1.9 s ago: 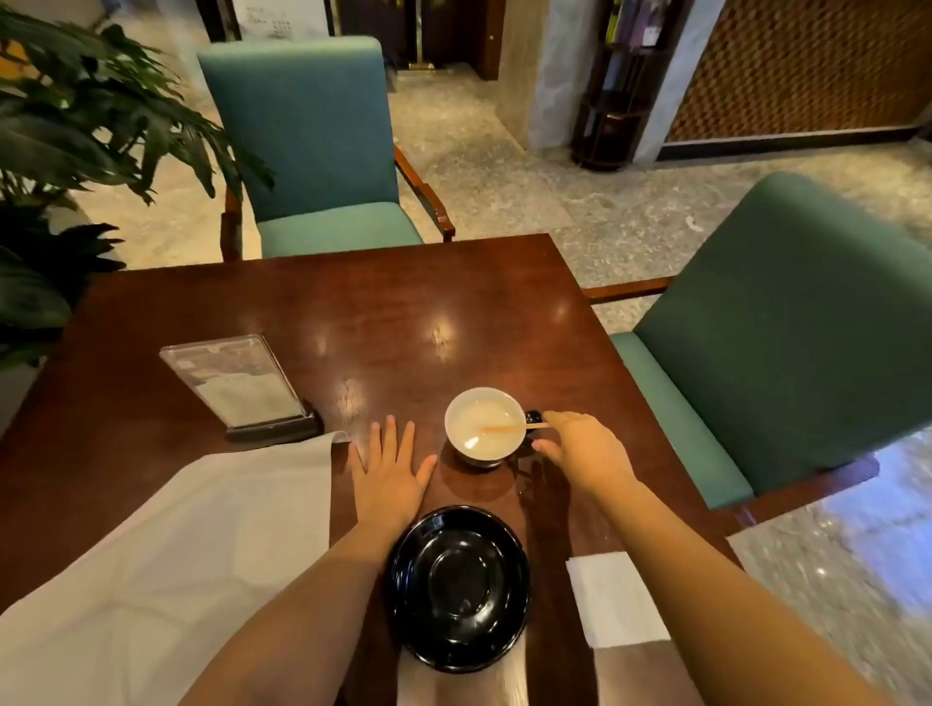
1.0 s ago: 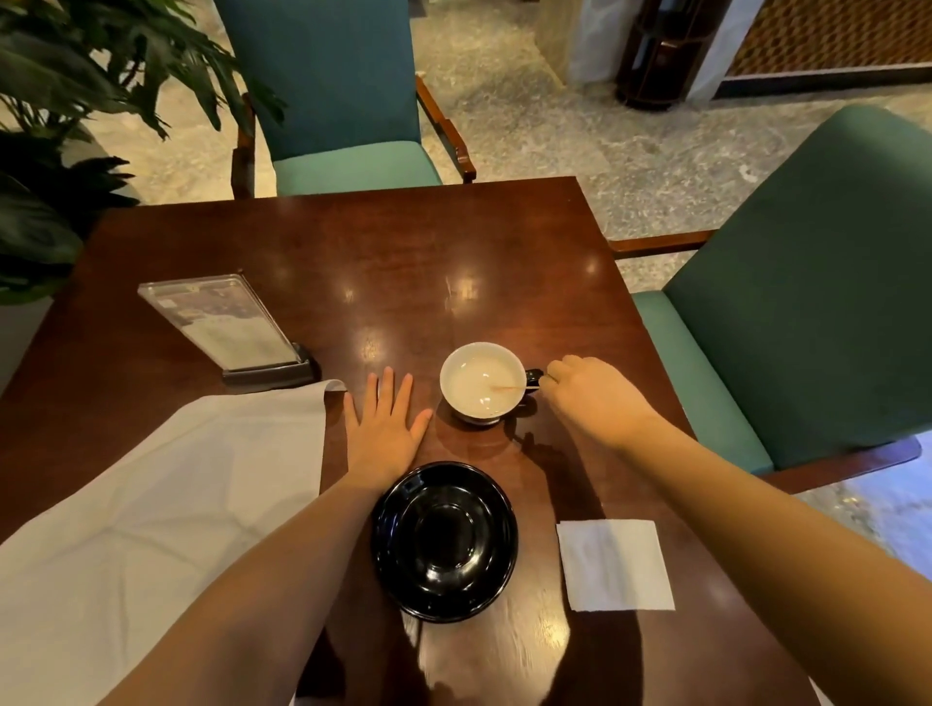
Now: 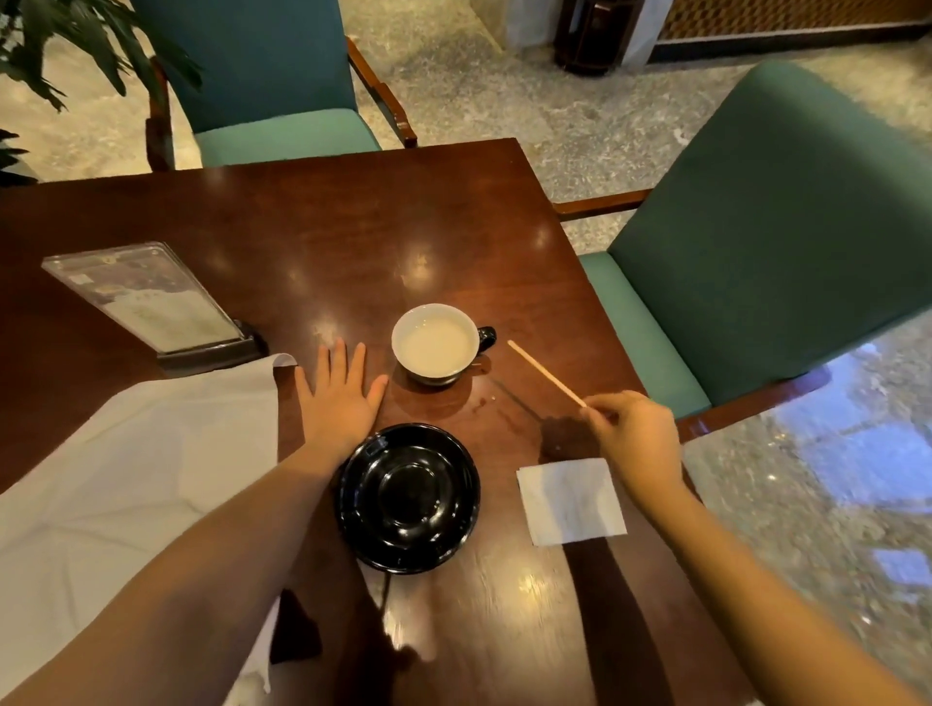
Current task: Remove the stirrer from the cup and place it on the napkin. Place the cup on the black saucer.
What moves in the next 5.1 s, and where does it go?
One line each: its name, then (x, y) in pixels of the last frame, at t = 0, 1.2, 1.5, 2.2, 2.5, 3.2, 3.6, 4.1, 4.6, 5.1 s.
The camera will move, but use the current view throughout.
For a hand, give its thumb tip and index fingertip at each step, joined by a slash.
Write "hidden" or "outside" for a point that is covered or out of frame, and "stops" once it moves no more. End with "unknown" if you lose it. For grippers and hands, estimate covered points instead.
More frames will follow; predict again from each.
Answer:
wooden stirrer: (549, 376) (577, 526) (583, 546) stops
black cup with white interior: (435, 344) (435, 344) (435, 344) (434, 342) (434, 345) (429, 372) (397, 465) (394, 490) (402, 485) (403, 485)
left hand: (379, 375)/(355, 344) (380, 373)/(355, 344) (380, 373)/(357, 342) (361, 393)/(335, 357) (362, 394)/(336, 357) (348, 434)/(331, 407) (348, 439)/(329, 396) stops
right hand: (583, 407)/(583, 402) (583, 568)/(597, 552) (539, 449)/(555, 416) (480, 338)/(474, 327) (480, 351)/(476, 342) (479, 385)/(475, 380) (457, 473)/(445, 455) (452, 487)/(443, 465) (463, 485)/(450, 460) (463, 491)/(449, 466)

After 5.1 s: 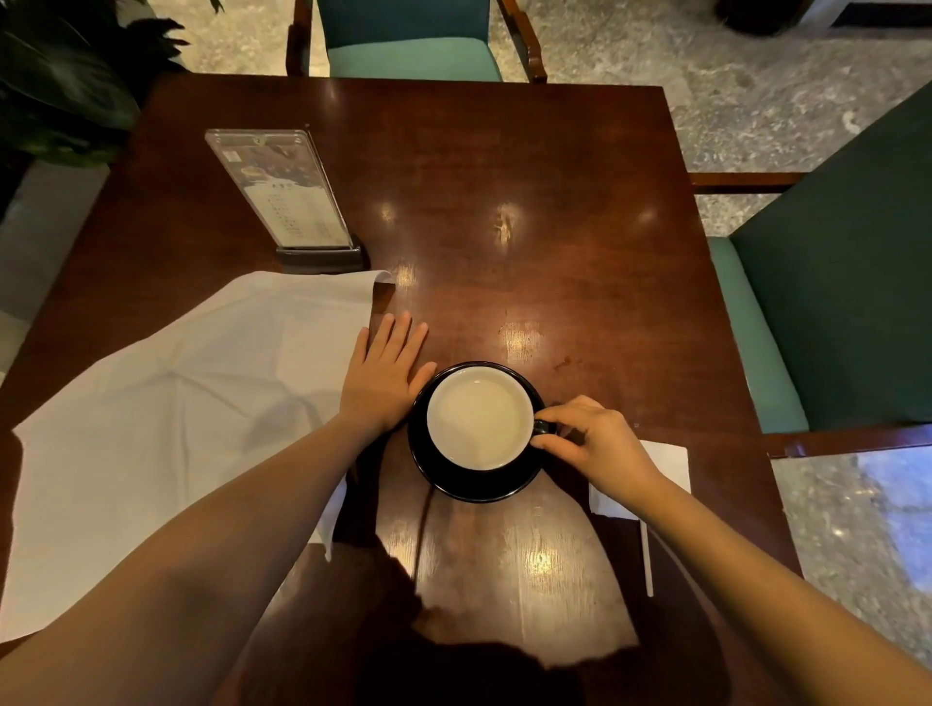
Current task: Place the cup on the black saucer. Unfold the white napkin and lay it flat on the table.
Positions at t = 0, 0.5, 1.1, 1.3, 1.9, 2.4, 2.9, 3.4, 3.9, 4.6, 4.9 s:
large white cloth napkin: (197, 412) (197, 412) (197, 412) (197, 412) (158, 459) (99, 431) outside outside outside (148, 506) (131, 519)
left hand: (429, 364)/(419, 322) (421, 362)/(414, 331) (182, 437)/(159, 386) (197, 507)/(177, 441) (190, 592)/(190, 495) outside outside unknown
right hand: (534, 441)/(524, 414) (545, 371)/(549, 365) (308, 371)/(351, 347) (257, 484)/(280, 430) (278, 494)/(286, 487) (266, 341)/(274, 349) outside outside (229, 353)/(188, 335) (419, 594)/(374, 552) (299, 584)/(352, 552)

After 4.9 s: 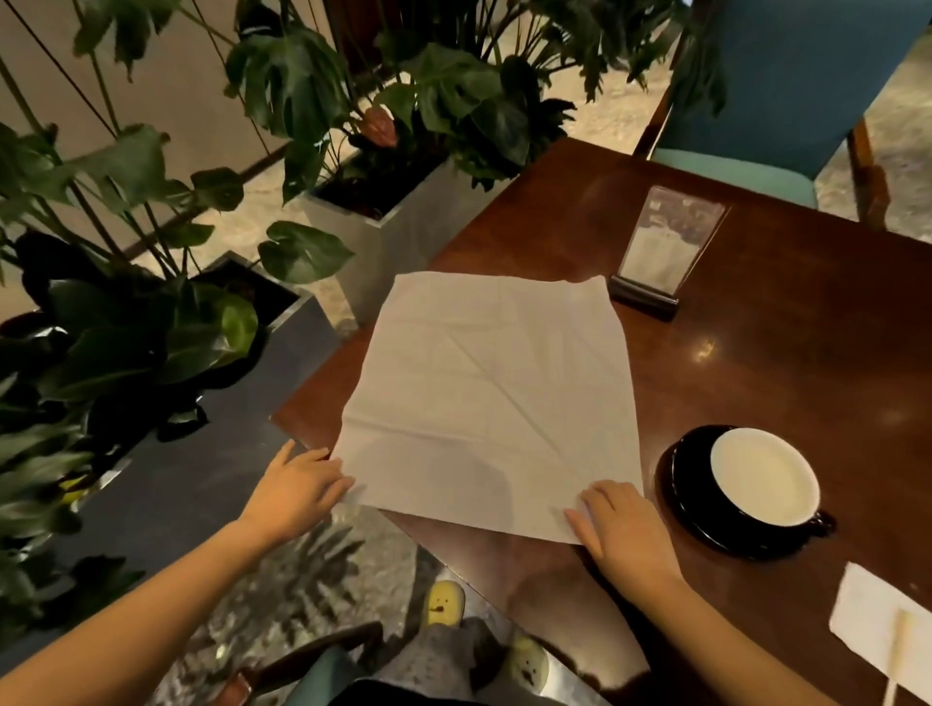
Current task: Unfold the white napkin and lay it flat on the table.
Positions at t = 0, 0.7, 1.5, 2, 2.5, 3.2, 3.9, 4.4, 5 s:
large white cloth napkin: (495, 396) (494, 426) (493, 432) (490, 417) (490, 422) (484, 417) (485, 414) (484, 398) (477, 377)
left hand: (347, 477)/(340, 486) (456, 309)/(448, 286) (470, 290)/(467, 265) (486, 354)/(480, 323) (400, 348)/(393, 323) (385, 432)/(369, 400) (370, 436)/(349, 404) (384, 431)/(366, 404) (470, 364)/(469, 356)
right hand: (565, 508)/(589, 517) (478, 311)/(487, 285) (608, 334)/(634, 320) (491, 358)/(506, 334) (583, 391)/(609, 366) (499, 476)/(501, 434) (524, 644)/(500, 573) (536, 574)/(528, 576) (489, 343)/(486, 349)

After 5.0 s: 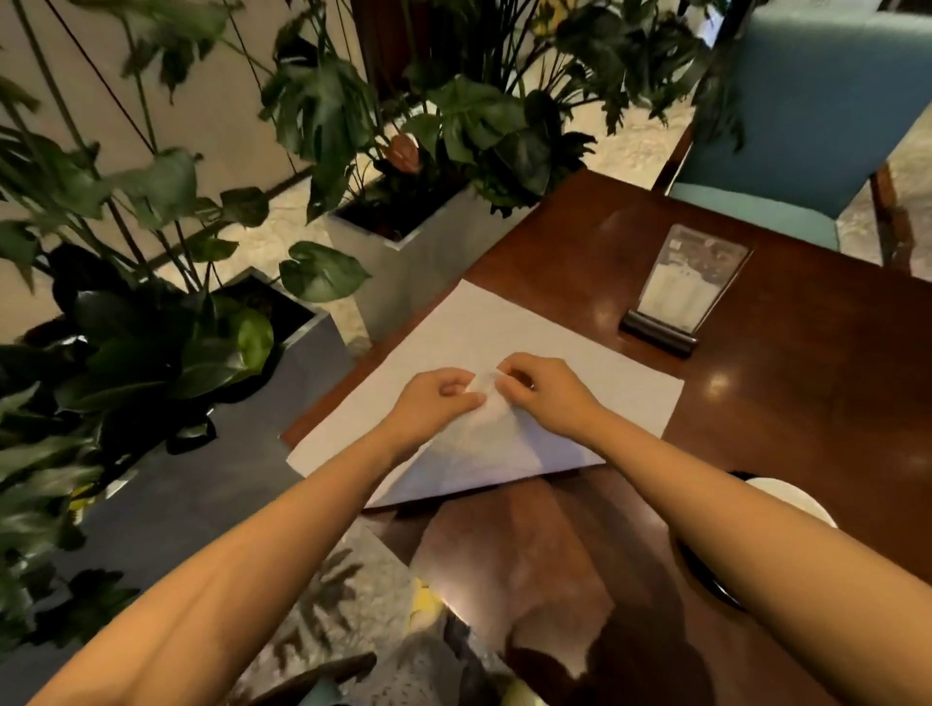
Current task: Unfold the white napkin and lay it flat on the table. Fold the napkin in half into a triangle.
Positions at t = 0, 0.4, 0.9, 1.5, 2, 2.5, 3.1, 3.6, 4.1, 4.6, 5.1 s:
large white cloth napkin: (488, 408) (461, 364) (458, 376) (457, 380) (455, 377) (460, 371) (485, 366) (499, 372) (519, 386) (533, 378) (499, 377)
left hand: (483, 397)/(482, 389) (459, 263)/(461, 266) (454, 290)/(456, 291) (455, 291)/(457, 294) (461, 287)/(460, 287) (464, 286)/(465, 275) (485, 280)/(494, 278) (497, 280)/(501, 284) (508, 286)/(511, 290) (516, 311)/(514, 288) (472, 348)/(459, 323)
right hand: (503, 377)/(499, 382) (481, 253)/(481, 259) (479, 278)/(482, 287) (471, 284)/(467, 287) (463, 285)/(468, 292) (470, 282)/(477, 292) (515, 298)/(528, 305) (591, 370)/(602, 371) (685, 429)/(685, 425) (594, 380)/(600, 362) (530, 380)/(538, 354)

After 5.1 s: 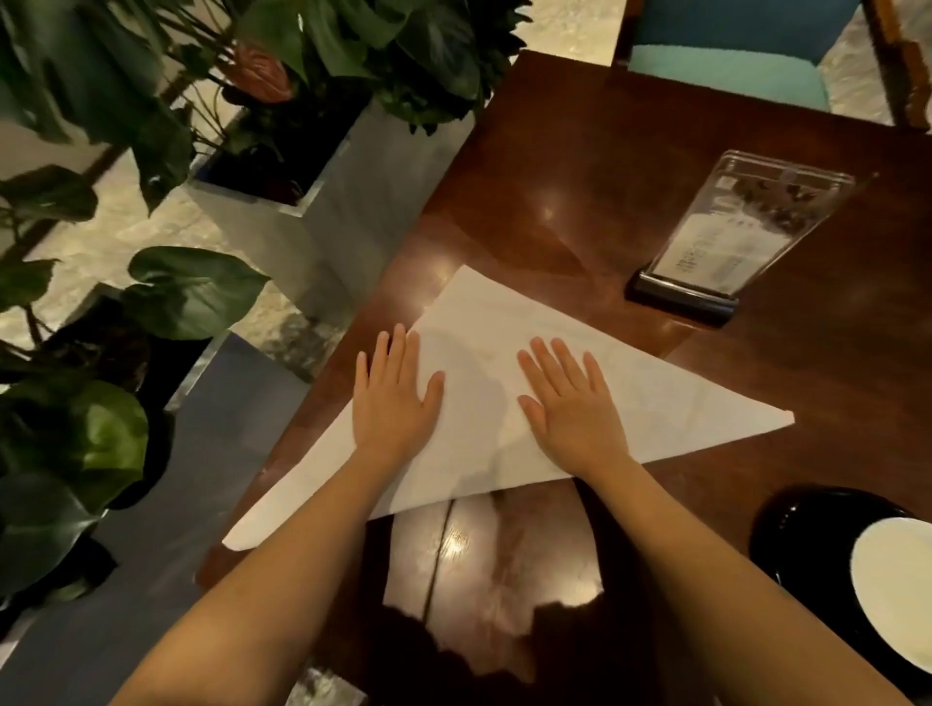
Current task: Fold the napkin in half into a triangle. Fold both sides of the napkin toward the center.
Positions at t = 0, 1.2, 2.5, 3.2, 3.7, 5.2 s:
large white cloth napkin: (481, 400) (495, 407) (531, 384) (552, 391) (548, 389) (561, 390)
left hand: (436, 371)/(409, 332) (396, 505)/(376, 446) (374, 283)/(379, 267) (482, 280)/(484, 262) (486, 287)/(487, 248) (502, 345)/(505, 295)
right hand: (524, 398)/(525, 355) (565, 430)/(568, 380) (533, 496)/(532, 497) (532, 490)/(535, 501) (530, 492)/(533, 505) (509, 508)/(514, 460)

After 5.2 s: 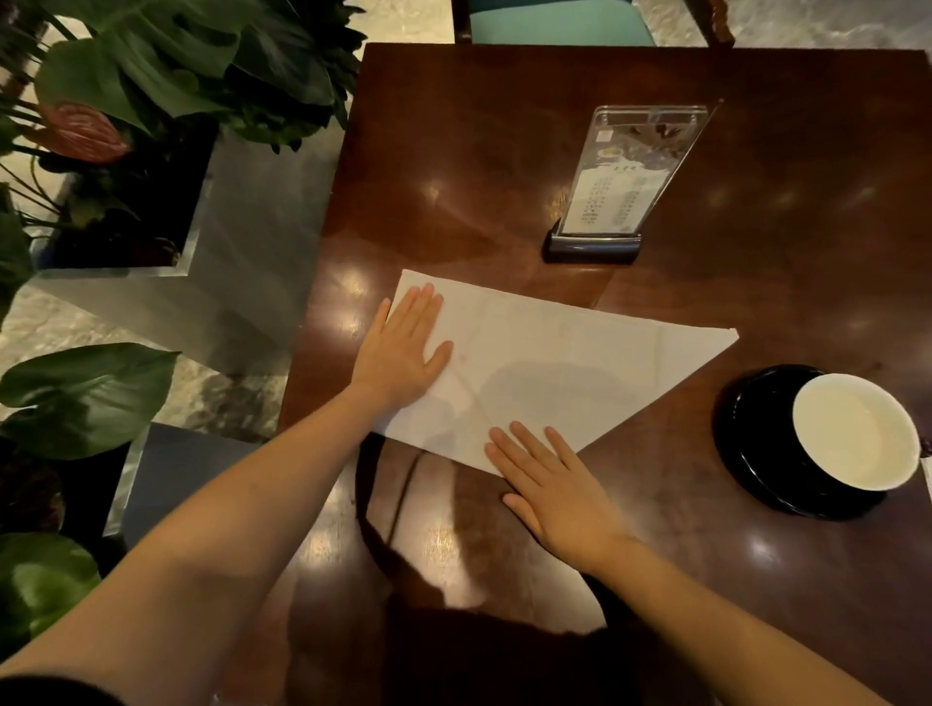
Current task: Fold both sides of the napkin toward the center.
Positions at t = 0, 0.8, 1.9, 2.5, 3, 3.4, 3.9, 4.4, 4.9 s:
large white cloth napkin: (517, 367) (505, 364) (478, 386) (443, 403) (418, 386) (412, 391) stops
left hand: (448, 343)/(434, 294) (525, 503)/(509, 468) (472, 492)/(468, 493) (380, 504)/(378, 507) (373, 502)/(377, 505) (378, 507)/(376, 513) (371, 508)/(372, 510) stops
right hand: (507, 493)/(496, 447) (562, 459)/(544, 425) (609, 410)/(612, 414) (562, 346)/(565, 349) (462, 284)/(478, 301) (439, 286)/(445, 286) (428, 294)/(431, 299) (429, 275)/(432, 281) (433, 280)/(430, 284)

